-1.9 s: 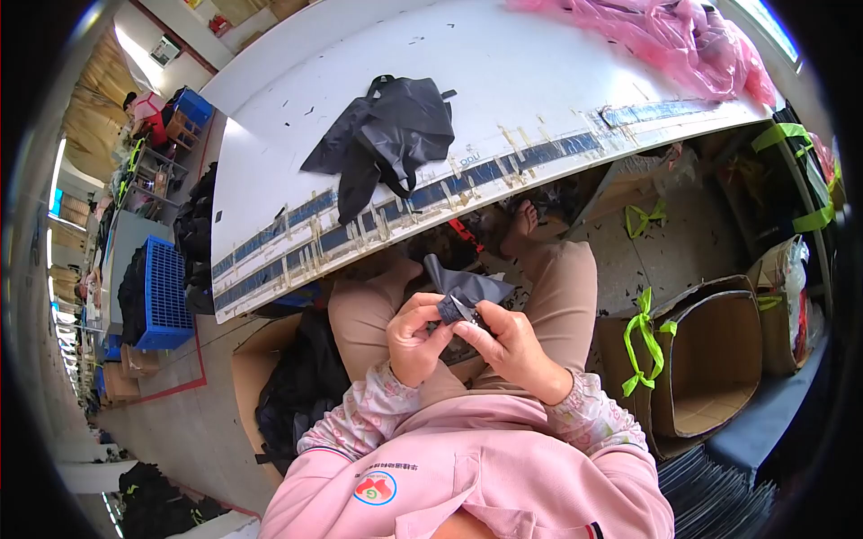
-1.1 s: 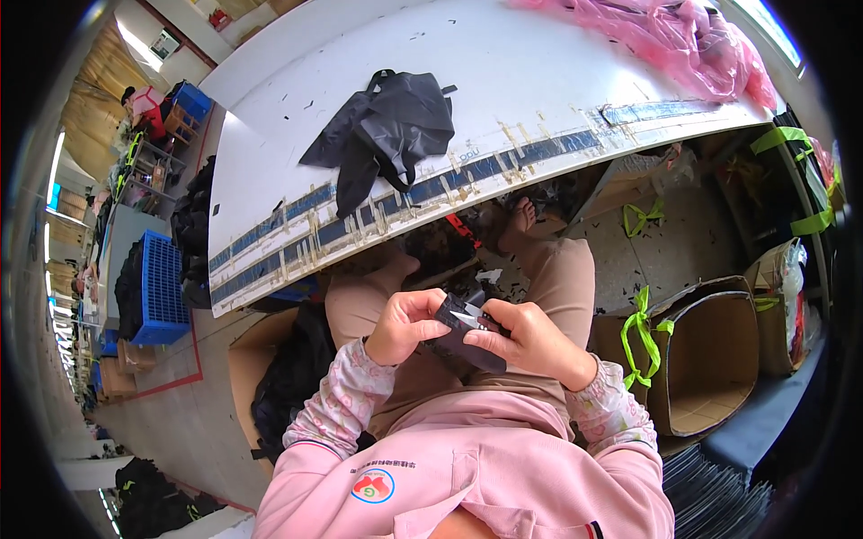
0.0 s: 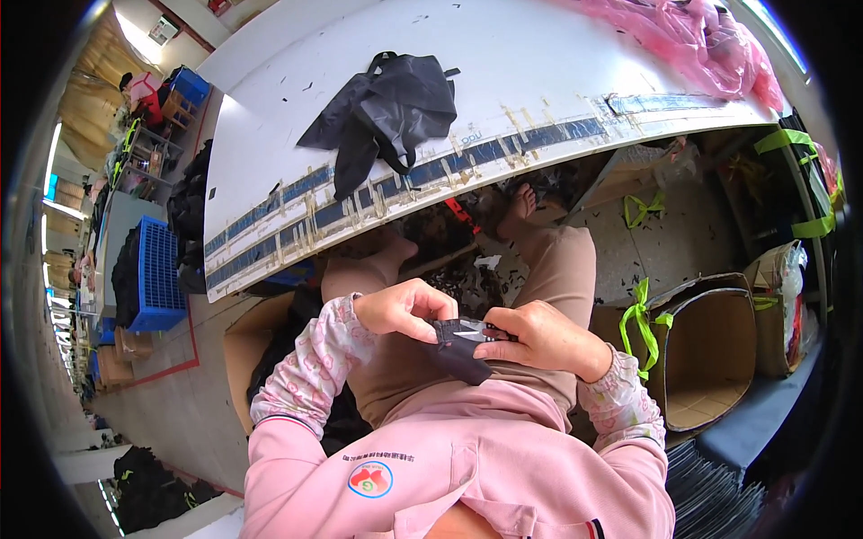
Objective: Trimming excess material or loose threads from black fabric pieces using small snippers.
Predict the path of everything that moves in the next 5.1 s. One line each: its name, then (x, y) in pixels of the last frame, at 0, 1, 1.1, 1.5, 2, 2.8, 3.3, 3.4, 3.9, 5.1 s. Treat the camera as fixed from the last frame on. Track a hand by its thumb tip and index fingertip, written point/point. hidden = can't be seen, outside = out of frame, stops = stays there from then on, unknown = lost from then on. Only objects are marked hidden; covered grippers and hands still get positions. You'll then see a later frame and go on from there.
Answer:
small metal thread snippers: (485, 333) (479, 342) (482, 331) (476, 309) (483, 308) (482, 307) (496, 282) (492, 282) (478, 308) (506, 262)
black fabric piece: (460, 350) (455, 365) (457, 362) (460, 325) (457, 328) (452, 326) (299, 388) (303, 389) hidden hidden
black fabric piece: (383, 119) (383, 119) (383, 119) (383, 119) (383, 119) (383, 119) (383, 119) (383, 119) (383, 119) (432, 289)
left hand: (436, 344)/(441, 340) (442, 365)/(445, 363) (445, 354)/(452, 354) (455, 307)/(463, 297) (449, 308)/(457, 300) (443, 314)/(446, 305) (323, 413)/(320, 412) (332, 420)/(328, 419) (351, 201)/(341, 183) (405, 229)/(432, 209)
right hand: (481, 355)/(504, 338) (476, 366)/(498, 347) (480, 355)/(503, 338) (467, 329)/(492, 312) (475, 327)/(499, 316) (475, 328)/(501, 315) (490, 300)/(508, 286) (484, 298)/(502, 284) (472, 317)/(487, 307) (462, 286)/(467, 264)

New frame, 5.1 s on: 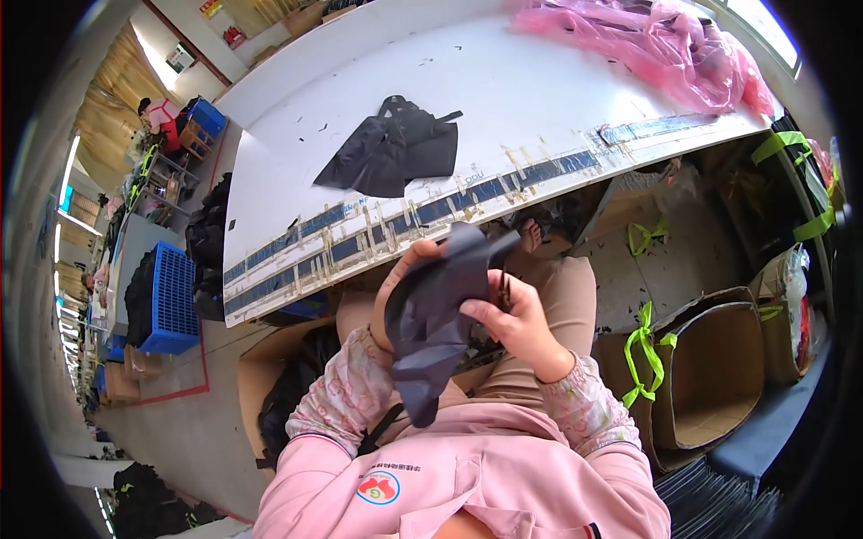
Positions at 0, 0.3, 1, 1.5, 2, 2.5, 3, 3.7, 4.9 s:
small metal thread snippers: (503, 290) (540, 291) (617, 276) (547, 294) (535, 308) (524, 312) (523, 295) (483, 327) (483, 327)
black fabric piece: (438, 317) (479, 301) (530, 277) (514, 258) (514, 284) (493, 330) (488, 335) (457, 291) (467, 297)
left hand: (413, 262)/(436, 244) (428, 287)/(462, 280) (494, 272)/(491, 248) (495, 293)/(486, 251) (474, 305)/(485, 290) (474, 323)/(480, 310) (473, 336)/(480, 325) (448, 312)/(445, 303) (462, 333)/(462, 325)
right hand: (463, 312)/(469, 293) (506, 295)/(524, 290) (584, 263)/(602, 250) (512, 293)/(524, 272) (509, 311)/(517, 297) (495, 315)/(504, 310) (488, 315)/(492, 307) (470, 341)/(484, 345) (469, 339)/(481, 335)

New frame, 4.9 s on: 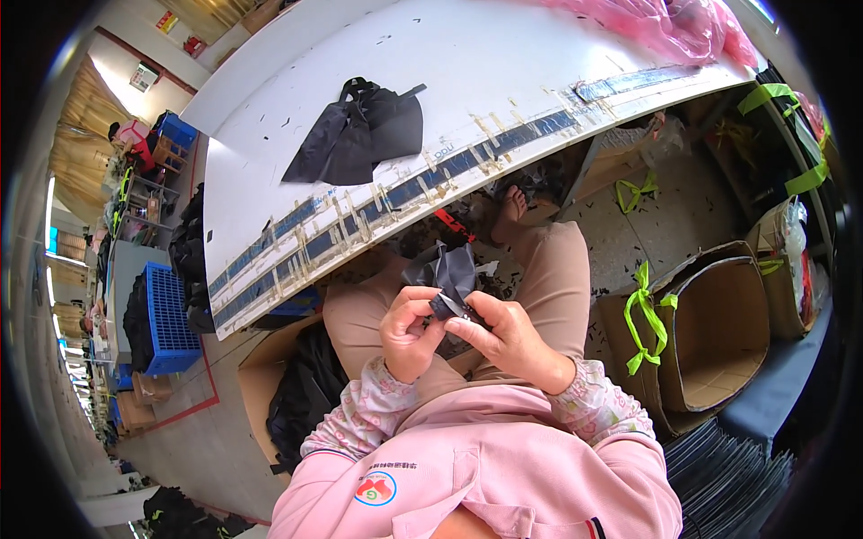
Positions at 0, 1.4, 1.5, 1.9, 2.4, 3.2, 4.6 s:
small metal thread snippers: (467, 311) (482, 321) (482, 321) (488, 332) (481, 349) (480, 351) (473, 318)
black fabric piece: (448, 280) (462, 333) (462, 333) (457, 361) (453, 375) (452, 376) (451, 326)
left hand: (446, 319)/(445, 311) (448, 339)/(453, 331) (447, 340)/(451, 333) (437, 348)/(441, 344) (438, 362)/(443, 361) (439, 365)/(446, 363) (447, 319)/(452, 311)
right hand: (453, 327)/(466, 320) (473, 339)/(497, 328) (475, 341)/(498, 328) (482, 355)/(503, 336) (481, 374)/(489, 347) (482, 375)/(491, 349) (465, 338)/(485, 316)

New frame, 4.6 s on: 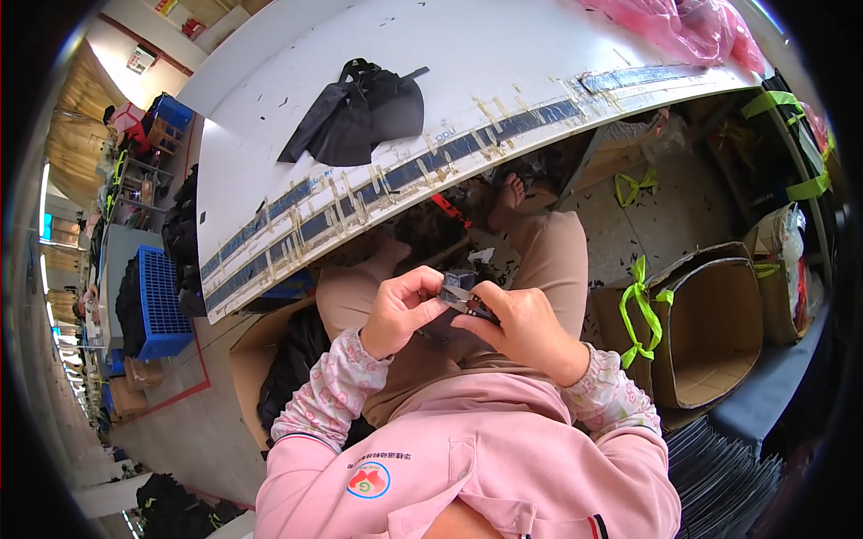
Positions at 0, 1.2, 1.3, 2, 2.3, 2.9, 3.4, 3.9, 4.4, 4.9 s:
small metal thread snippers: (472, 305) (495, 286) (497, 280) (480, 296) (494, 283) (506, 234) (631, 281) (666, 277) (500, 250) (480, 268)
black fabric piece: (449, 313) (414, 317) (387, 324) hidden hidden hidden hidden hidden hidden hidden
black fabric piece with strap: (347, 135) (347, 135) (347, 135) (347, 135) (345, 133) (449, 201) (422, 230) (458, 292) (453, 300) (402, 308)
black fabric piece: (398, 109) (398, 109) (398, 109) (398, 109) (394, 112) (435, 148) (525, 251) (556, 270) hidden hidden
left hand: (445, 306)/(450, 297) (383, 321)/(386, 312) (337, 342)/(337, 334) (352, 175)/(348, 160) (355, 168)/(351, 164) (443, 244)/(430, 207) (375, 224)/(380, 198) (420, 329)/(434, 262) (424, 325)/(437, 311) (359, 306)/(372, 297)
right hand: (463, 325)/(484, 303) (484, 304)/(503, 288) (486, 299)/(503, 281) (473, 312)/(486, 293) (485, 298)/(498, 283) (482, 238)/(480, 225) (588, 269)/(578, 258) (606, 253)/(598, 243) (477, 252)/(478, 254) (472, 272)/(467, 274)

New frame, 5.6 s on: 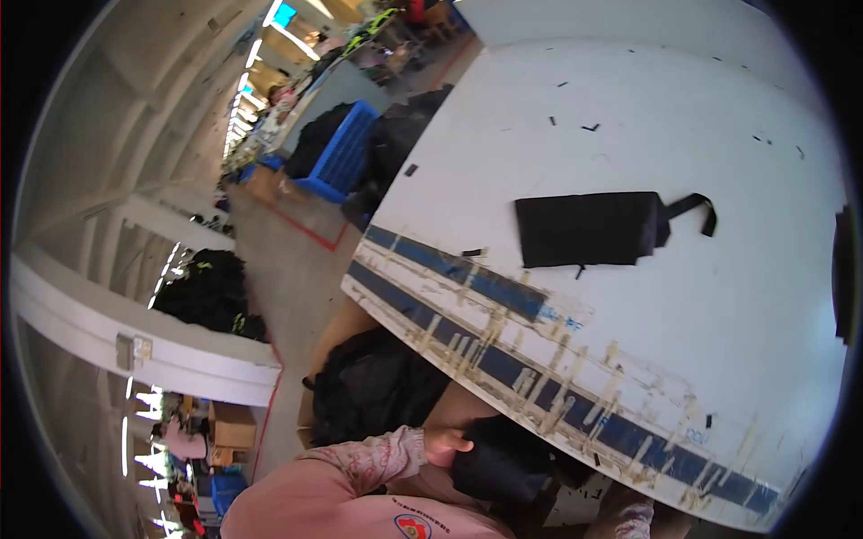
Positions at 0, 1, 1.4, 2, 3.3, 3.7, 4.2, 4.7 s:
small metal thread snippers: hidden (579, 486) hidden (741, 385) outside outside outside outside
black fabric piece with strap: (496, 458) (507, 463) (526, 441) (519, 471) outside outside outside outside
black fabric piece: hidden hidden (607, 400) (687, 247) stops
left hand: (470, 447)/(499, 444) (494, 436)/(523, 434) (509, 444)/(535, 437) (500, 480)/(521, 468) outside/(492, 505) outside/(487, 533) outside outside
right hand: (514, 364)/(518, 353) (568, 479)/(573, 458) unknown

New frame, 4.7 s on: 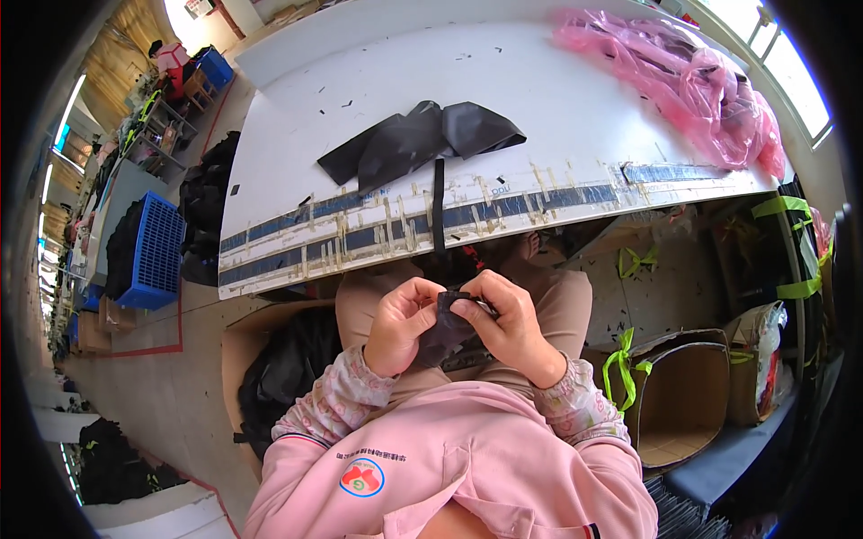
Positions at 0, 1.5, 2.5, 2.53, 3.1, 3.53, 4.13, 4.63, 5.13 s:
small metal thread snippers: (488, 307) (490, 285) (475, 281) (470, 280) (453, 317) (453, 315) (457, 316) stops
black fabric piece with strap: (446, 325) (459, 319) (444, 303) (440, 300) (432, 270) (439, 277) stops
left hand: (438, 305)/(442, 294) (451, 324)/(451, 313) (435, 312)/(432, 304) (432, 308)/(428, 300) (425, 308)/(423, 300) (431, 313)/(431, 305) (435, 318)/(435, 312) stops
right hand: (460, 309)/(468, 300) (456, 306)/(462, 297) (451, 297)/(461, 293) (452, 296)/(465, 287) (442, 329)/(451, 334) (440, 330)/(452, 325) (441, 331)/(464, 329) stops

